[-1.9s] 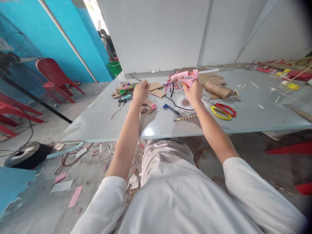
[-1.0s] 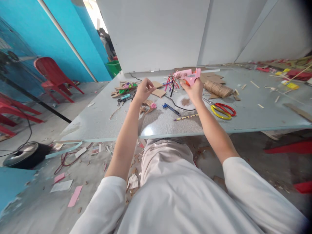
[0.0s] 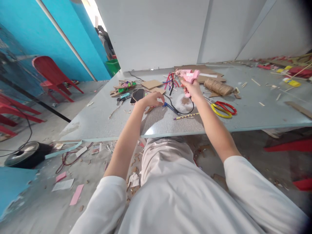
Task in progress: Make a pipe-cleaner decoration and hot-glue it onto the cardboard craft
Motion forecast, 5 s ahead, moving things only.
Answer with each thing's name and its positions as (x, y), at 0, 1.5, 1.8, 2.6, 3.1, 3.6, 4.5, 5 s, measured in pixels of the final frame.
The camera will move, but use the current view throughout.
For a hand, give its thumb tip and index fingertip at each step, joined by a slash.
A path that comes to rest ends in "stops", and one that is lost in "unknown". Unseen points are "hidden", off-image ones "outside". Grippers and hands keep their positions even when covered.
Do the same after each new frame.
pink hot glue gun: (189, 77) (186, 77) (181, 79) (178, 81) stops
blue pipe-cleaner flower: (165, 105) (156, 81) (155, 78) (157, 80) (157, 79) stops
left hand: (165, 102)/(163, 101) (154, 79)/(153, 82) (152, 76)/(153, 80) (156, 79)/(155, 83) (155, 78)/(156, 81) (156, 79)/(155, 81) (157, 77)/(155, 81) (158, 81)/(157, 82)
right hand: (181, 80)/(183, 80) (178, 81)/(180, 82) (174, 84)/(177, 86) (173, 87)/(174, 85) (174, 87)/(174, 83) stops

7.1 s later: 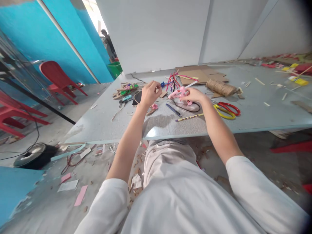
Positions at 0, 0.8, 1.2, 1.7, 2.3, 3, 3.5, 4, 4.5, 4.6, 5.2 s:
blue pipe-cleaner flower: (163, 85) (165, 84) (164, 86) (167, 85) (164, 80) (161, 100) (167, 90) (161, 100) stops
twine-wrapped cardboard craft: (152, 109) (152, 109) (152, 109) (152, 109) (150, 108) (153, 98) (155, 97) stops
left hand: (159, 89)/(160, 89) (163, 88)/(159, 93) (162, 92)/(158, 97) (151, 88)/(150, 89) (153, 109)/(150, 108) (158, 109)/(157, 106) stops
right hand: (182, 101)/(185, 93) (166, 83)/(171, 86) (164, 81)/(171, 84) (170, 84)/(172, 87) (167, 79)/(166, 82) (162, 97)/(161, 98) (168, 87)/(169, 89) (163, 96)/(164, 98) (163, 100)/(164, 101) (163, 100)/(164, 101) (165, 98)/(167, 101)

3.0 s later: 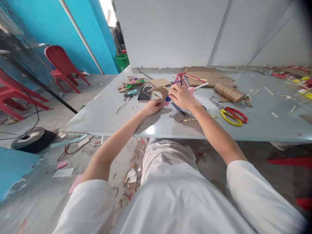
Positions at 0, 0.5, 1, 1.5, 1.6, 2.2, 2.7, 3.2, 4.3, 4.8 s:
blue pipe-cleaner flower: (168, 99) (175, 89) (168, 98) (167, 101) stops
right hand: (170, 96)/(169, 97) (177, 85)/(177, 87) (170, 95)/(171, 96) (170, 99)/(170, 100) (170, 99)/(170, 100) (172, 97)/(174, 100) (171, 96)/(172, 88) (167, 102)/(169, 90) (167, 102)/(168, 91) (166, 100)/(167, 92)

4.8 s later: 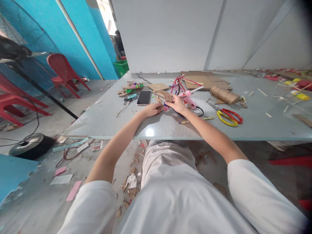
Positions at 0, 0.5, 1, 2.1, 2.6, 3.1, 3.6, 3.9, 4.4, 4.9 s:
blue pipe-cleaner flower: (166, 104) (165, 104) (166, 104) (140, 86) (156, 94) (159, 97) (161, 97) (159, 96) (152, 91) (158, 97)
twine-wrapped cardboard craft: (163, 98) (163, 98) (164, 97) (132, 88) (149, 90) (152, 91) (154, 92) (152, 91) (145, 87) (152, 90)
left hand: (164, 111)/(164, 108) (164, 111)/(164, 108) (163, 111)/(164, 108) (147, 91)/(146, 90) (158, 99)/(157, 99) (159, 101)/(159, 101) (161, 103)/(160, 101) (159, 102)/(159, 100) (153, 96)/(151, 94) (156, 100)/(154, 98)
right hand: (164, 103)/(165, 95) (164, 104)/(165, 95) (165, 101)/(165, 97) (151, 96)/(151, 96) (163, 97)/(159, 97) (165, 98)/(164, 97) (164, 100)/(165, 99) (168, 87)/(169, 88) (172, 86)/(173, 88) (161, 98)/(161, 100)

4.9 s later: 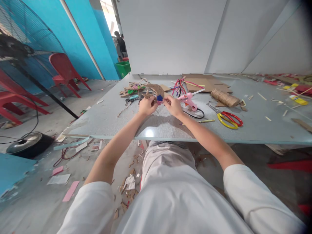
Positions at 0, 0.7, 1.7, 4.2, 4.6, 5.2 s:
pink hot glue gun: (188, 99) (188, 99) (183, 88) hidden (186, 98) (186, 98)
blue pipe-cleaner flower: (159, 98) (151, 92) hidden (155, 93) (156, 95) (157, 95)
twine-wrapped cardboard craft: (154, 92) (143, 87) hidden (149, 88) (150, 90) (151, 90)
small green pipe-cleaner piece: (164, 99) (170, 113) (170, 113) (170, 113) (170, 113) (169, 109)
left hand: (158, 101)/(156, 99) (152, 95)/(149, 94) unknown
right hand: (163, 100)/(162, 101) (171, 101)/(177, 105) (179, 96)/(179, 95) unknown

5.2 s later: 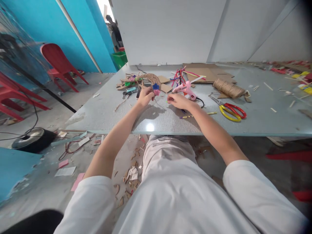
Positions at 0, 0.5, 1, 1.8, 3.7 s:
blue pipe-cleaner flower: (156, 87) (157, 88) (158, 89) (160, 91) (162, 92)
twine-wrapped cardboard craft: (149, 81) (150, 82) (151, 82) (153, 83) (155, 84)
small green pipe-cleaner piece: (169, 102) (166, 94) (167, 95) (164, 93) (165, 94)
left hand: (156, 90)/(157, 90) (158, 91)/(158, 91) (158, 92)/(158, 92) (160, 95)/(160, 94) (161, 97)/(160, 94)
right hand: (169, 102)/(167, 103) (170, 96)/(165, 95) (171, 97)/(167, 96) (165, 92)/(166, 93) (166, 92)/(170, 86)

